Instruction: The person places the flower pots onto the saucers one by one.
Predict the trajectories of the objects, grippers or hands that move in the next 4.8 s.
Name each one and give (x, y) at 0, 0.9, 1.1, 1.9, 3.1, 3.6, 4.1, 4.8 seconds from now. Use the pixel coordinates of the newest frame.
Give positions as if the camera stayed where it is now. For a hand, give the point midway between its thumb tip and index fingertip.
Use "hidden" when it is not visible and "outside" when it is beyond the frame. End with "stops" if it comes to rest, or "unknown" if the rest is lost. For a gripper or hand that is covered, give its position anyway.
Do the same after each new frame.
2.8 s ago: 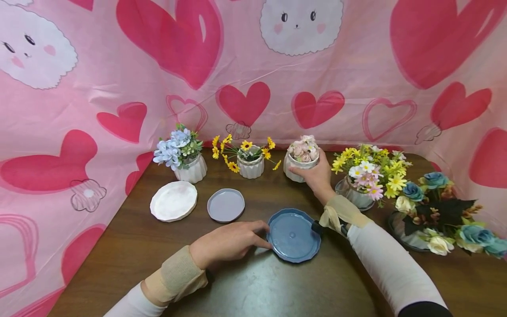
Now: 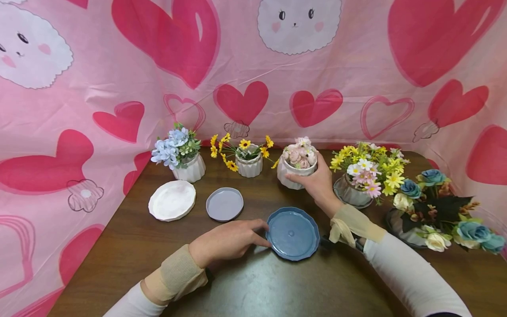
white pot with pink roses: (298, 166) (296, 171) (295, 172) (295, 176) (294, 182) (295, 184) (294, 186) (295, 190)
right hand: (300, 161) (298, 168) (296, 169) (297, 174) (296, 181) (297, 183) (295, 188) (297, 192)

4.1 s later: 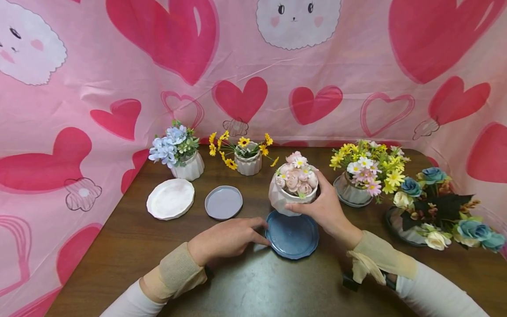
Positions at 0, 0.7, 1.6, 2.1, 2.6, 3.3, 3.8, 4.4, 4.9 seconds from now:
white pot with pink roses: (294, 185) (295, 189) (296, 195) (296, 197) (297, 198) (296, 201) (296, 204) (296, 207) (296, 209)
right hand: (295, 186) (297, 191) (299, 196) (300, 199) (300, 200) (298, 204) (299, 208) stops

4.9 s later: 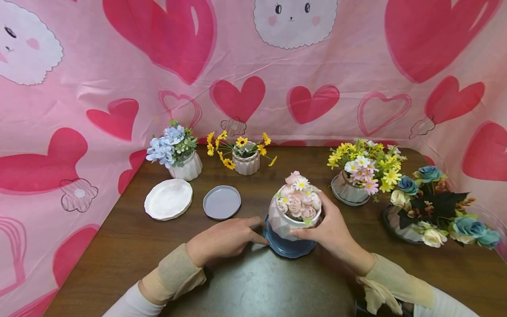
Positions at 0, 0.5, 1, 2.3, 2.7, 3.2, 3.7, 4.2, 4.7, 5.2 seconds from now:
white pot with pink roses: (295, 208) (295, 209) (295, 211) (295, 213) (295, 214) (295, 216) (295, 217) (293, 220) stops
right hand: (299, 210) (299, 211) (298, 212) (298, 215) (298, 216) (298, 217) (298, 218) (296, 220) stops

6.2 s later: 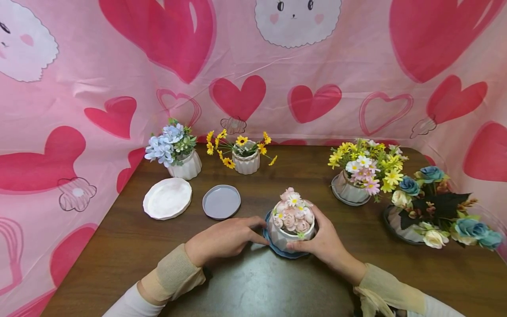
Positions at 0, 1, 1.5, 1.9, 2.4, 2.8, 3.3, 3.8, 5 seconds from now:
right hand: (294, 224) (293, 224) (293, 224) (293, 225) (297, 225) (308, 231) (317, 243) (316, 254) (315, 269)

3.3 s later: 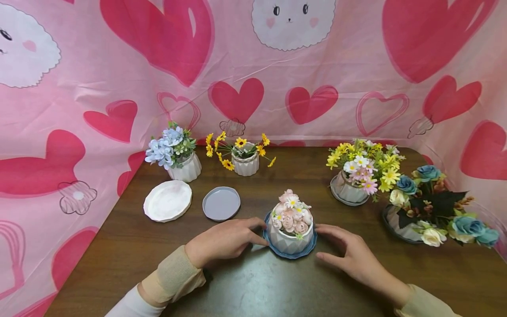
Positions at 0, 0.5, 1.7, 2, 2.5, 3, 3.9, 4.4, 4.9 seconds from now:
white pot with pink roses: (290, 225) (290, 225) (291, 224) (292, 219) (295, 207) (299, 194) (302, 189) stops
dark blue saucer: (290, 233) (290, 233) (290, 232) (291, 228) (295, 216) (298, 203) (301, 198) stops
left hand: (260, 245) (260, 245) (262, 244) (264, 238) (268, 223) (275, 209) (275, 204) (247, 192) (224, 180)
right hand: (316, 243) (315, 254) (314, 269) (315, 263) (319, 248) (324, 232) (321, 224) (280, 237) (239, 236)

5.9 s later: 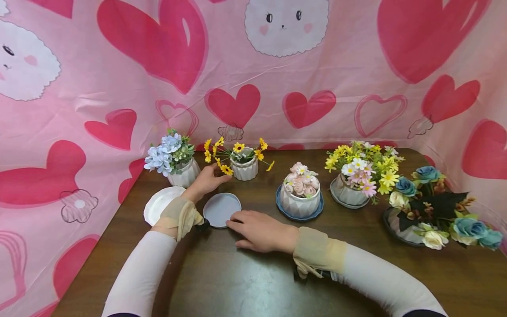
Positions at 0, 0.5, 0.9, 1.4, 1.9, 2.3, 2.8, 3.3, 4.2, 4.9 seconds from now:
small lavender-gray saucer: (223, 210) (239, 218) (258, 229) (276, 236) (282, 240) stops
left hand: (228, 172) (228, 170) (232, 168) (240, 164) (242, 160) (245, 161) (245, 159) (244, 158) (241, 159) (239, 161)
right hand: (229, 238) (249, 247) (274, 256) (296, 264) (304, 269) (306, 271) stops

